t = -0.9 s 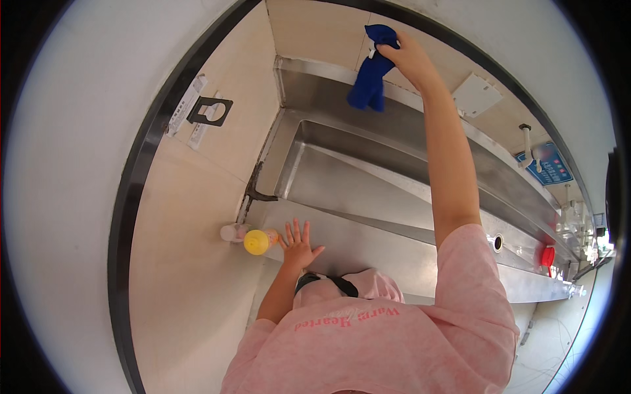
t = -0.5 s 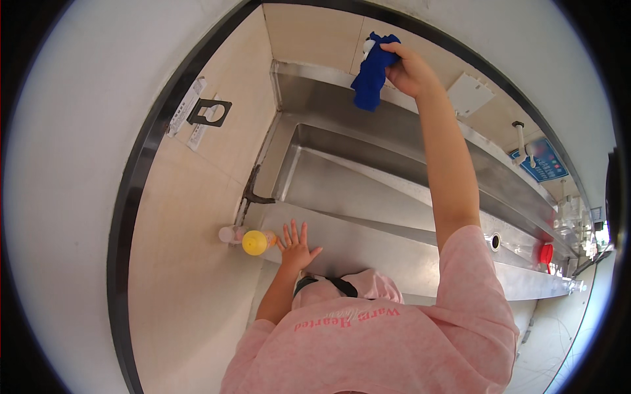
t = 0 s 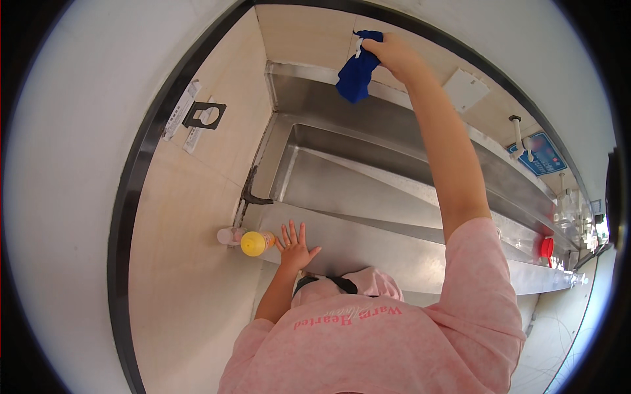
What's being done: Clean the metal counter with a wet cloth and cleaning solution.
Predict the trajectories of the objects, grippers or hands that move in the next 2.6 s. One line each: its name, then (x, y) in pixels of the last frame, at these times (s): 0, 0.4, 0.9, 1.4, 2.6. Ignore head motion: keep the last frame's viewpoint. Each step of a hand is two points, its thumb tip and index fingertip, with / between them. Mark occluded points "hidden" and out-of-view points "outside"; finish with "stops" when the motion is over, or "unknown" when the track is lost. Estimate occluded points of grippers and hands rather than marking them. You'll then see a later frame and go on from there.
blue cloth: (359, 68) (358, 72) (373, 67) (366, 67) (369, 65)
right hand: (364, 46)/(364, 46) (363, 46)/(360, 45) (379, 47)/(372, 37) (367, 50)/(364, 45) (369, 45)/(370, 46)

